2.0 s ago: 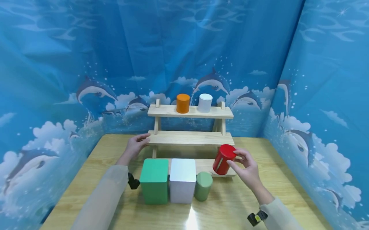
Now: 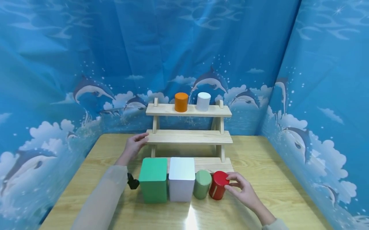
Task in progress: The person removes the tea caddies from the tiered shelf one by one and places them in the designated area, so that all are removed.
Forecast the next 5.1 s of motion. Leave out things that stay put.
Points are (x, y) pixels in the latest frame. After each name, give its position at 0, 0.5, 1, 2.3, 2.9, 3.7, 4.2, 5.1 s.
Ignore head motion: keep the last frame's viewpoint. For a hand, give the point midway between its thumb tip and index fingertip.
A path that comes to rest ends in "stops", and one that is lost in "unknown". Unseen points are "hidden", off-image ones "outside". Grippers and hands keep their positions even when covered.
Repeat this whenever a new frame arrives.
right hand: (226, 183) (228, 182) (229, 179) (225, 154) (223, 139) (218, 124) (214, 114) (208, 100)

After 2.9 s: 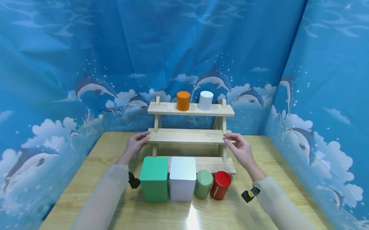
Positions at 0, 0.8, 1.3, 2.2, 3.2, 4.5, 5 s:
small white cylindrical tea caddy: (206, 100) (206, 100) (206, 100) (206, 100) (206, 101) (213, 104) (216, 109)
right hand: (225, 139) (220, 124) (217, 113) (210, 99) (208, 97) (216, 100) (221, 106)

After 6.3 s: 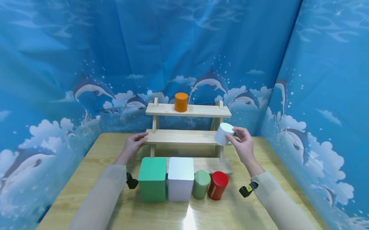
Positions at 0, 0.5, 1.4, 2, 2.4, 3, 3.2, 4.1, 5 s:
small white cylindrical tea caddy: (224, 134) (229, 143) (239, 155) (242, 171) (237, 179) (236, 187) stops
right hand: (230, 133) (237, 143) (248, 157) (249, 174) (243, 182) (240, 188) (240, 190) (245, 169) (221, 140)

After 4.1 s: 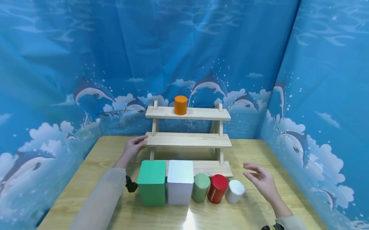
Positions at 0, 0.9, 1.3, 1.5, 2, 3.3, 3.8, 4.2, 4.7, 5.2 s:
right hand: (245, 171) (220, 142) (215, 133) (211, 128) (202, 118) (188, 105) (184, 102) stops

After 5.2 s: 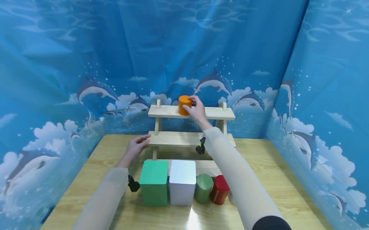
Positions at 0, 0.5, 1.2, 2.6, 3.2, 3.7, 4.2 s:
orange cylindrical tea caddy: (185, 105) (187, 107) (192, 111) (205, 128) (216, 138) (224, 146) (231, 154)
right hand: (185, 102) (188, 103) (193, 107) (209, 125) (222, 136) (230, 144) (237, 154)

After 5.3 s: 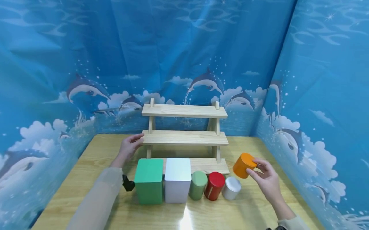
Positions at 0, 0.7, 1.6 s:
orange cylindrical tea caddy: (244, 165) (252, 176) (250, 188)
right hand: (251, 166) (258, 178) (255, 188)

